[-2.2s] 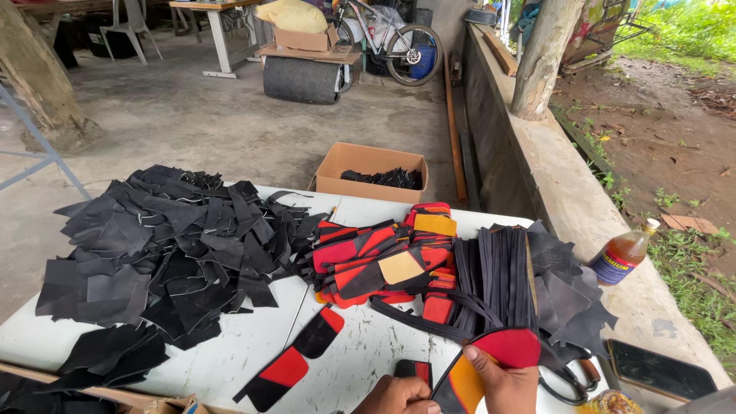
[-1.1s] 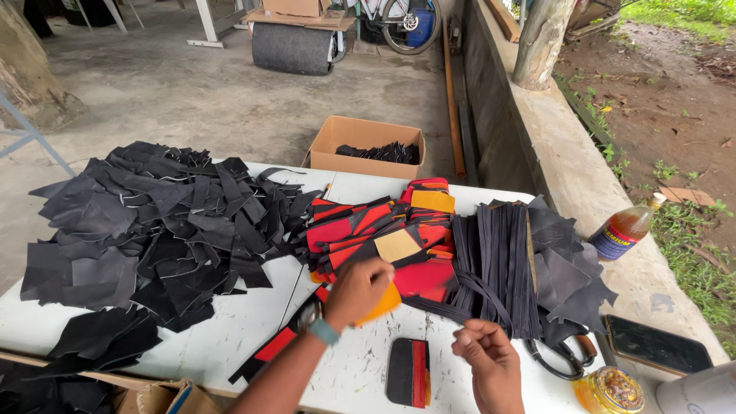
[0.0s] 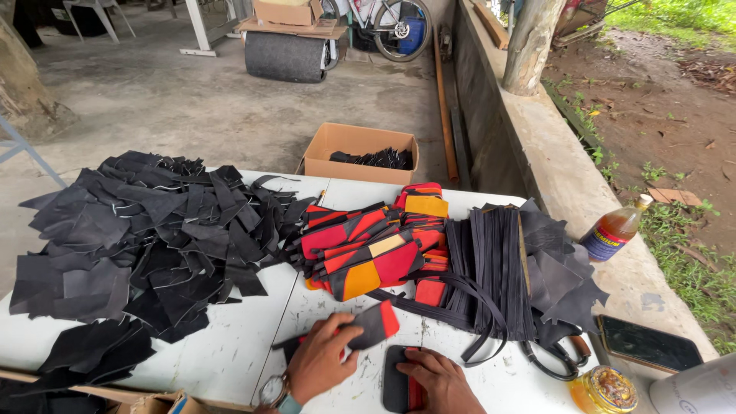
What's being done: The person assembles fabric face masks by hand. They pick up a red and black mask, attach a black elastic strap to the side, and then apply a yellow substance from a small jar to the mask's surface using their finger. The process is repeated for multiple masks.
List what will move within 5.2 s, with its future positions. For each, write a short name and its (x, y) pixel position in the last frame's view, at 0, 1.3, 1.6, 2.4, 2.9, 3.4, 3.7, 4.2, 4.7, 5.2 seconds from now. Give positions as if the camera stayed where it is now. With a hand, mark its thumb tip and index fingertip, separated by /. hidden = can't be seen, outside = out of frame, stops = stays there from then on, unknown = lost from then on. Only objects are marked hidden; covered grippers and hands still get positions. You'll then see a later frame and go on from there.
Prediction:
red and black two-piece fabric panel: (345, 335) (359, 269) stops
black fabric piece with red stripe: (404, 378) (414, 375) (414, 375) (414, 375) (414, 375) (414, 375) (414, 375) (414, 375) (425, 358) (468, 347)
yellow and black fabric piece: (434, 387) (434, 387) (434, 387) (434, 387) (434, 387) (434, 387) (434, 387) (434, 387) (425, 374) (427, 377)
black zipper strap: (420, 308) (435, 315) (422, 292) (402, 346) (405, 358) (497, 372) (448, 358) (409, 363) (376, 367) (400, 356)
black zipper strap: (420, 312) (433, 320) (417, 296) (395, 349) (397, 363) (358, 335) (325, 345) stops
left hand: (356, 357)/(359, 331) (423, 321)/(418, 317) (401, 303)/(402, 295) (408, 353)/(399, 333) (397, 347)/(399, 343) (317, 314)/(323, 310) (355, 322)/(360, 308) (403, 365)/(397, 363) (381, 344)/(382, 338) (402, 332)/(402, 332)
right hand: outside/(400, 363) (457, 350)/(471, 312) (425, 322)/(432, 294) (412, 330)/(412, 314) (437, 320)/(440, 313) (590, 338)/(586, 323) (466, 337)/(462, 327) (426, 337)/(430, 325) (441, 381)/(424, 346) (476, 345)/(488, 313)

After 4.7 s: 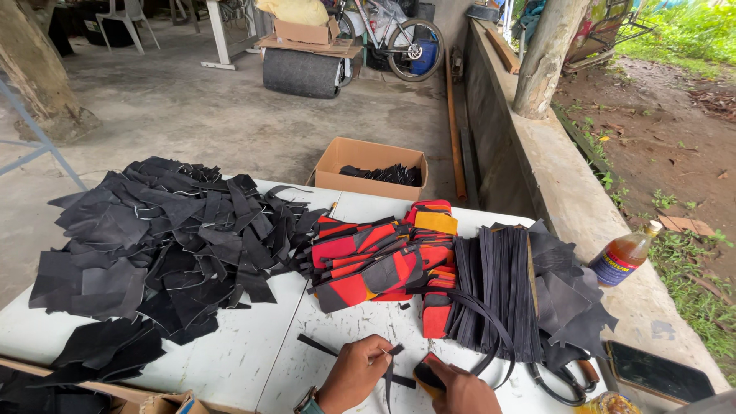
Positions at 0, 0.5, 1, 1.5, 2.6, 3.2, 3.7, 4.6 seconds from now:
black fabric piece with red stripe: (431, 373) (476, 362) (453, 388) (450, 388) (459, 388) (456, 386) (451, 386) (476, 369)
yellow and black fabric piece: (431, 389) (474, 393) stops
black zipper strap: (389, 375) (411, 362) (422, 381) (421, 390) (413, 401) (419, 395) (427, 369) (440, 369)
left hand: (389, 356)/(389, 350) (410, 345)/(410, 345) (430, 359)/(439, 349) (430, 362)/(436, 355) (425, 370)/(437, 364) (423, 379)/(436, 361) (424, 374)/(431, 368) (434, 397)/(446, 378)
right hand: (446, 397)/(430, 361) (484, 362)/(496, 330) (449, 364)/(452, 357) (447, 362)/(449, 357) (457, 383)/(447, 348) (448, 376)/(448, 341) (443, 376)/(447, 342) (463, 377)/(459, 362)

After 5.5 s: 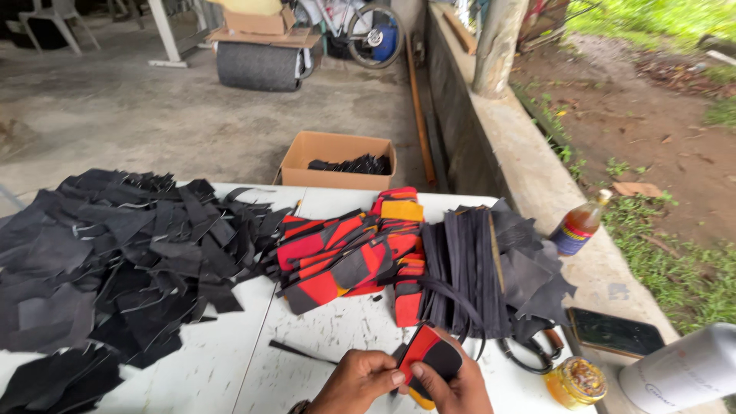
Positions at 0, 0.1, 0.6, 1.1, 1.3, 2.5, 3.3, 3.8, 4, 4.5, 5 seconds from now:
black fabric piece with red stripe: (429, 361) (427, 363) (420, 363) (406, 384) (402, 373) (407, 385) (376, 292) (409, 296) (407, 298) (428, 317) (430, 318)
yellow and black fabric piece: (421, 398) (421, 398) (421, 398) (421, 398) (421, 398) (421, 398) (428, 347) (412, 378) (414, 379) (412, 391) (411, 394)
black zipper strap: (399, 358) (395, 373) (373, 399) hidden hidden hidden (378, 356) (393, 348) (392, 357) (396, 366) (394, 369)
left hand: (401, 375)/(404, 381) (401, 379)/(396, 388) (406, 346)/(398, 353) (410, 355)/(402, 356) (400, 353)/(394, 352) (378, 391)/(377, 378) (372, 335)/(375, 317) (391, 347)/(407, 320) (392, 348)/(407, 320) (404, 348)/(407, 326) (403, 349)/(392, 352)
right hand: (415, 366)/(423, 333) (414, 368)/(421, 333) (406, 373)/(420, 328) (417, 355)/(415, 338) (414, 343)/(414, 341) (404, 365)/(406, 361) (435, 337)/(434, 323) (417, 345)/(436, 335) (417, 347)/(437, 336) (407, 363)/(411, 327) (404, 378)/(404, 345)

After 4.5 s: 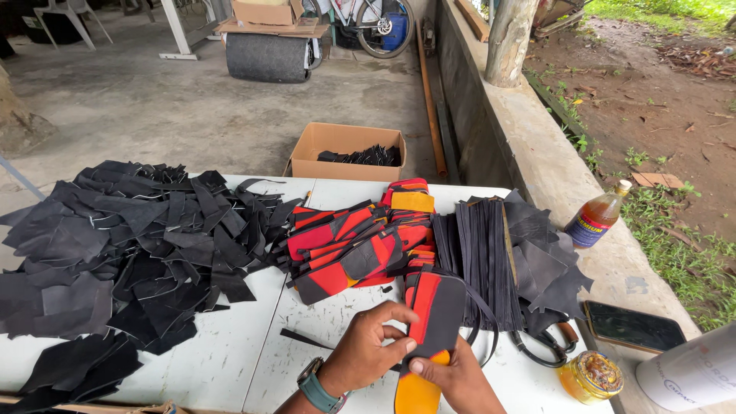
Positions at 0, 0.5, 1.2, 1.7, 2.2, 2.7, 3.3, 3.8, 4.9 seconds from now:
black fabric piece with red stripe: (436, 310) (438, 312) (447, 300) (448, 303) (468, 307) (472, 301) (481, 298) (476, 302) (498, 296)
yellow and black fabric piece: (420, 385) (411, 388) (436, 378) (425, 381) (428, 375) (433, 370) (433, 363) (449, 349) (453, 339)
black zipper strap: (403, 359) (400, 362) (413, 347) (413, 341) (417, 338) (418, 338) (421, 334) (431, 322) (432, 322)
left hand: (412, 342)/(415, 320) (411, 343)/(400, 345) (404, 354)/(413, 348) (416, 345)/(408, 349) (411, 346)/(423, 339) (406, 355)/(417, 351) (401, 370)/(407, 366) (417, 355)/(414, 361) (412, 362)/(408, 323)
right hand: (414, 356)/(418, 321) (411, 371)/(411, 339) (433, 348)/(432, 331) (424, 352)/(426, 335) (433, 360)/(426, 342) (436, 351)/(430, 337) (439, 348)/(438, 330) (427, 365)/(430, 347) (432, 346)/(435, 337)

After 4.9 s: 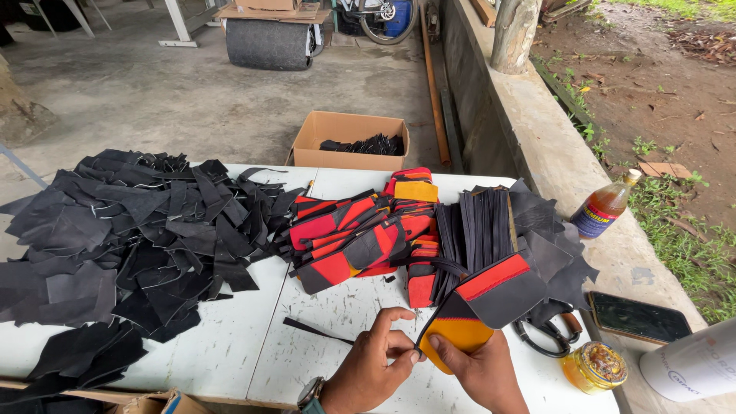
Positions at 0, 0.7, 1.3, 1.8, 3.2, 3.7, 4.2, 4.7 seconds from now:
black fabric piece with red stripe: (503, 290) (499, 293) (477, 297) (469, 297) (484, 320) (479, 315) (391, 258) (379, 267)
yellow and black fabric piece: (457, 334) (454, 335) (445, 345) (434, 356) (427, 357) (409, 340) (337, 274) (331, 282)
left hand: (414, 356)/(411, 316) (420, 358)/(420, 352) (417, 347)/(415, 356) (427, 330)/(421, 335) (420, 343)/(408, 350) (388, 335)/(379, 346) (317, 282)/(309, 266) (336, 302)/(300, 253)
right hand: (435, 340)/(438, 330) (432, 341)/(434, 333) (424, 355)/(427, 338) (437, 358)/(437, 322) (439, 326)/(443, 319) (430, 317)/(435, 312) (413, 274)/(429, 255) (397, 218)/(408, 210)

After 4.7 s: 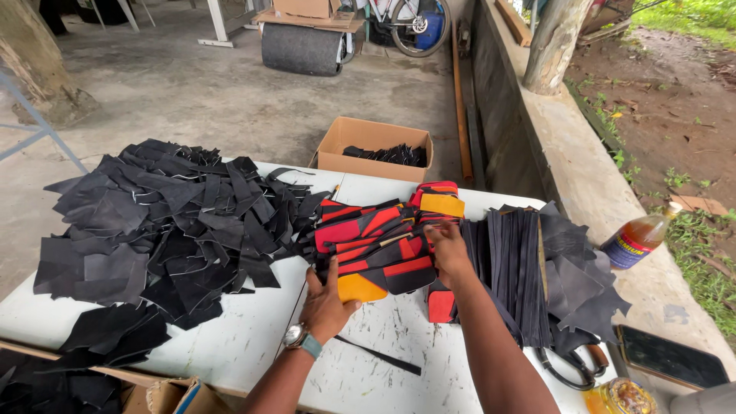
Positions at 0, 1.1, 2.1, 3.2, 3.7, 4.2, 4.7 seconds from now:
yellow and black fabric piece: (362, 285) (357, 271) stops
black zipper strap: (366, 350) (363, 329) (336, 319) stops
small jar of yellow glue: (618, 402) (618, 402) (618, 402) (457, 403) (455, 370) (460, 375) (460, 375)
glue-stained jar lid: (631, 398) (631, 398) hidden (597, 405) (585, 392) (601, 402) (601, 402)
bundle of black zipper straps: (507, 274) (507, 274) (507, 274) (507, 274) (507, 274) (522, 263) (528, 266)
left hand: (360, 305)/(330, 254) (381, 344)/(377, 339) (384, 343)/(381, 322) outside/(471, 400) (469, 406)/(462, 349) (444, 292)/(449, 266) (493, 273)/(500, 244)
right hand: (428, 230)/(438, 223) (446, 356)/(448, 344) (572, 371)/(606, 344) (597, 413)/(573, 379) (559, 397)/(588, 363) (520, 331)/(561, 311) (503, 318)/(544, 315)

